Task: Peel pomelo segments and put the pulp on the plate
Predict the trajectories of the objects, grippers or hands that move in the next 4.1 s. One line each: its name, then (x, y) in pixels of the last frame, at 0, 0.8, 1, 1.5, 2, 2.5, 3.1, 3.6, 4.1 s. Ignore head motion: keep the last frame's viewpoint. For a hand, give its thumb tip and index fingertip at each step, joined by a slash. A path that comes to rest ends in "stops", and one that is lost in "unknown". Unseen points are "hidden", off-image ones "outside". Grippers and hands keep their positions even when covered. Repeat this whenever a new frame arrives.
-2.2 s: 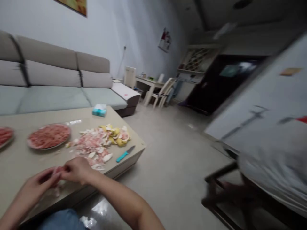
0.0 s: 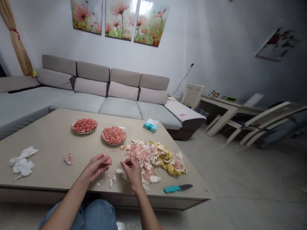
pink pomelo segment: (108, 160) (115, 166) (116, 166) (115, 169) (116, 167) (114, 167) (115, 166) (115, 167) (109, 161)
left hand: (110, 156)/(109, 158) (117, 165)/(118, 164) (117, 164)/(118, 165) (116, 167)/(116, 166) (115, 162)/(116, 161) (116, 162)/(116, 162) (116, 162)/(116, 163) (116, 163)/(116, 164) (114, 159)/(113, 158)
right hand: (122, 162)/(124, 165) (118, 167)/(117, 167) (117, 169)/(116, 167) (116, 170)/(114, 168) (121, 164)/(116, 165) (119, 163)/(117, 163) (120, 160)/(119, 160) (121, 158)/(120, 159) unknown

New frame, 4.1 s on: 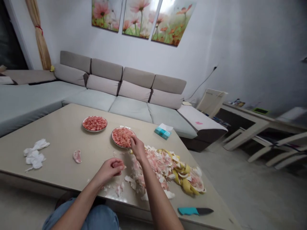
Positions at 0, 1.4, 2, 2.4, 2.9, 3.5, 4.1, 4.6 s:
pink pomelo segment: (120, 166) (123, 170) (122, 164) (121, 163) (125, 168) (129, 170) (128, 170) (125, 169)
left hand: (127, 166)/(124, 164) (126, 176)/(127, 173) (126, 168)/(124, 166) (124, 162)/(123, 161) (129, 171)/(128, 167) (131, 169)/(128, 167) (131, 170)/(128, 167) (130, 167)/(129, 165)

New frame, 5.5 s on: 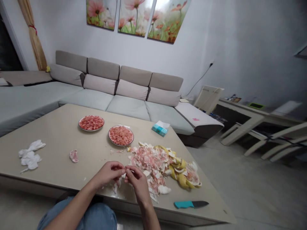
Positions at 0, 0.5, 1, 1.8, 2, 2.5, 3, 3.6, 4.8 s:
pink pomelo segment: (123, 172) (123, 172) (122, 172) (121, 169) (121, 169) (121, 169) (118, 169) (113, 163) (117, 163)
left hand: (127, 171)/(126, 173) (127, 167)/(126, 175) (126, 166)/(124, 173) (125, 164)/(124, 169) (125, 165)/(124, 168) (126, 165)/(126, 168) (124, 164)/(125, 165) (119, 158)/(119, 159) (121, 160)/(121, 161)
right hand: (127, 170)/(125, 168) (129, 169)/(125, 168) (127, 168)/(124, 167) (126, 167)/(125, 164) (124, 168)/(124, 164) (127, 167)/(127, 164) (133, 164)/(132, 162) (125, 142)/(125, 141) (120, 163)/(118, 164)

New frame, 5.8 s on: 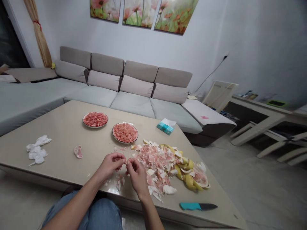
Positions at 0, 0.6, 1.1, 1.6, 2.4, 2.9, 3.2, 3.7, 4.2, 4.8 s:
pink pomelo segment: (122, 163) (119, 162) (115, 160) (117, 160) (115, 154) (116, 150) (122, 154) (128, 161) (127, 165) (127, 164)
left hand: (127, 159)/(126, 160) (124, 158)/(124, 158) (122, 154)/(121, 154) (123, 156)/(123, 156) (117, 149)/(119, 152) (119, 151)/(119, 148) (123, 155)/(123, 150) (128, 165)/(128, 159) (130, 167)/(130, 164) (130, 168)/(129, 164)
right hand: (127, 161)/(126, 165) (132, 161)/(130, 162) (123, 176)/(121, 175) (127, 165)/(126, 164) (133, 151)/(131, 151) (132, 136)/(131, 136) (126, 158)/(125, 155) (130, 165)/(130, 159) (130, 166)/(129, 165) (129, 167)/(129, 163)

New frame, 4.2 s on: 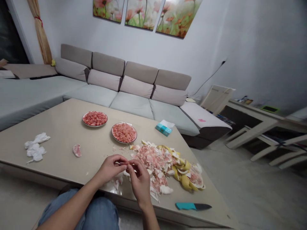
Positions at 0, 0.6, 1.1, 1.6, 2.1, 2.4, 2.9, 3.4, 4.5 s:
left hand: (129, 166)/(128, 164) (129, 167)/(128, 164) (129, 165)/(128, 162) (128, 166)/(127, 161) (130, 167)/(127, 164) (128, 168)/(127, 166) (126, 164)/(126, 164) (128, 164)/(128, 164) (124, 169)/(126, 170)
right hand: (129, 165)/(128, 164) (128, 166)/(128, 163) (134, 163)/(131, 163) (129, 167)/(129, 165) (129, 169)/(129, 167) (130, 169)/(130, 167) (136, 169)/(135, 165) (131, 166)/(130, 163) (127, 169)/(125, 168)

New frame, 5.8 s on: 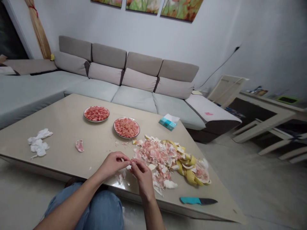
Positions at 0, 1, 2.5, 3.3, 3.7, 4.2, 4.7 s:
pink pomelo segment: (129, 165) (123, 160) (126, 163) (120, 156) (129, 168) (127, 167) (132, 168)
left hand: (130, 162)/(131, 162) (128, 159)/(130, 160) (128, 162)/(128, 163) (127, 158)/(128, 160) (129, 167)/(132, 168) (128, 163)/(129, 167) (121, 159)/(124, 161)
right hand: (133, 162)/(131, 160) (136, 165)/(134, 163) (132, 167)/(131, 165) (131, 169)/(129, 172) (133, 168)/(129, 172) (132, 168)/(130, 174) (137, 164)/(137, 164)

